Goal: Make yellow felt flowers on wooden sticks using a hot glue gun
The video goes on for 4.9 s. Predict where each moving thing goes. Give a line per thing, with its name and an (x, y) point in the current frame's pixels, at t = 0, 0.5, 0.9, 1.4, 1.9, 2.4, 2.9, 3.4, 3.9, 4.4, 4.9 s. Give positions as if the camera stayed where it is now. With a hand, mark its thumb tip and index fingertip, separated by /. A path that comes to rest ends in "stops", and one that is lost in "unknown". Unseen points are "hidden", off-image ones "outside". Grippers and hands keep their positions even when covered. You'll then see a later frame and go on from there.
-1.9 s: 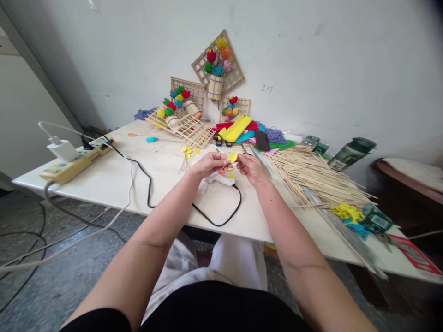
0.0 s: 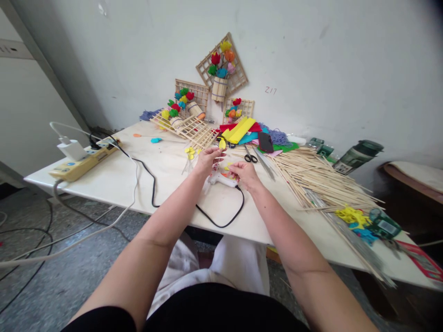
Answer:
white hot glue gun: (223, 180) (223, 180) (223, 180) (223, 180) (223, 180) (218, 176) (244, 153) stops
yellow felt flower on a wooden stick: (222, 145) (221, 144) (221, 144) (221, 144) (219, 145) (201, 135) (212, 141) (218, 145) stops
left hand: (224, 150)/(222, 151) (223, 150)/(223, 150) (223, 149)/(223, 150) (224, 149)/(222, 150) (223, 148)/(222, 151) (206, 137)/(204, 141) (217, 144)/(212, 149) (222, 149)/(218, 152) stops
right hand: (226, 167)/(230, 170) (222, 170)/(226, 174) (222, 172)/(225, 174) (221, 173)/(225, 175) (220, 170)/(221, 175) (225, 184)/(222, 173) (236, 164)/(235, 160) (235, 158)/(235, 164) (237, 156)/(235, 163) (237, 155)/(236, 165) (238, 154)/(239, 165)

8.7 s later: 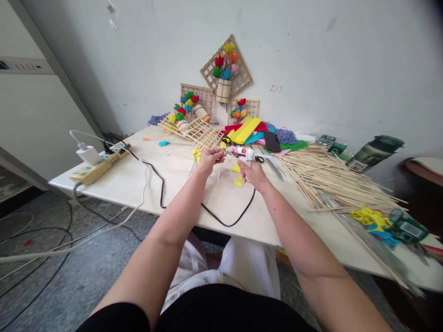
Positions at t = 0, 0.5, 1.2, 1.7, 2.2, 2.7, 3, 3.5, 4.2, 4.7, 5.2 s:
white hot glue gun: (244, 152) (245, 153) (249, 152) (239, 161) (221, 176) (226, 181) stops
yellow felt flower on a wooden stick: (223, 146) (222, 145) (227, 148) (214, 137) (217, 135) (223, 141) (228, 145) (232, 150) (235, 155) (240, 160) (240, 160)
small yellow felt petal: hidden hidden hidden hidden (250, 169) (250, 169) (250, 168) (249, 162) (246, 160) (243, 160) (242, 160)
left hand: (227, 152)/(223, 153) (226, 151)/(223, 152) (229, 154)/(226, 155) (217, 142)/(212, 135) (219, 142)/(213, 131) (225, 147)/(221, 137) (229, 152)/(226, 141) (232, 156)/(230, 146) (236, 161)/(234, 149) (238, 165)/(238, 158) (239, 165)/(237, 159)
right hand: (237, 160)/(241, 169) (238, 159)/(242, 170) (240, 157)/(243, 167) (233, 166)/(239, 166) (219, 182)/(226, 176) (255, 168)/(253, 167) (254, 170)/(251, 169) (251, 159)/(249, 161) (249, 158)/(250, 158) (246, 157)/(249, 158) (244, 158)/(247, 159)

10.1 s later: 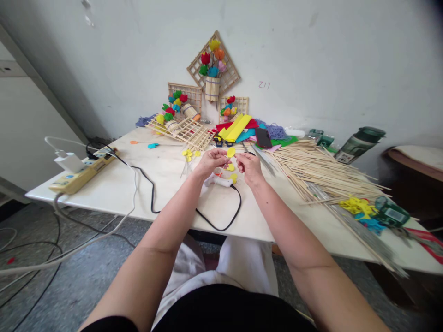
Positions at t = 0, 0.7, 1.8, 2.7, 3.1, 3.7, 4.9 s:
yellow felt flower on a wooden stick: (231, 152) (232, 153) (232, 154) (235, 157) (233, 154) (223, 145) (217, 148)
left hand: (230, 159)/(227, 155) (230, 160)/(228, 156) (232, 161)/(228, 157) (233, 164)/(230, 160) (233, 161)/(229, 158) (224, 151)/(222, 146) (216, 144)/(217, 149)
right hand: (235, 154)/(237, 158) (235, 156)/(235, 158) (238, 152)/(240, 154) (231, 154)/(234, 158) (236, 151)/(234, 154) (218, 169)/(219, 170) (219, 173)/(223, 176)

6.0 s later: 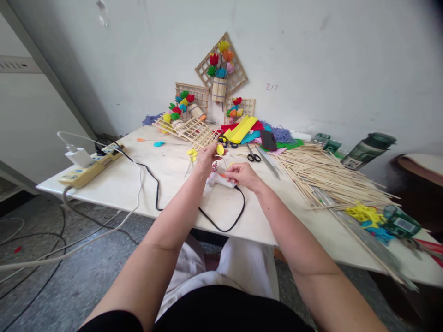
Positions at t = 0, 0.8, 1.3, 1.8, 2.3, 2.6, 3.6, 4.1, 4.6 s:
left hand: (217, 141)/(222, 146) (225, 146)/(225, 152) (226, 147)/(225, 152) (221, 145)/(223, 151) (218, 142)/(223, 149) (226, 146)/(227, 154) (223, 145)/(223, 151) (219, 144)/(218, 150) (220, 144)/(219, 150)

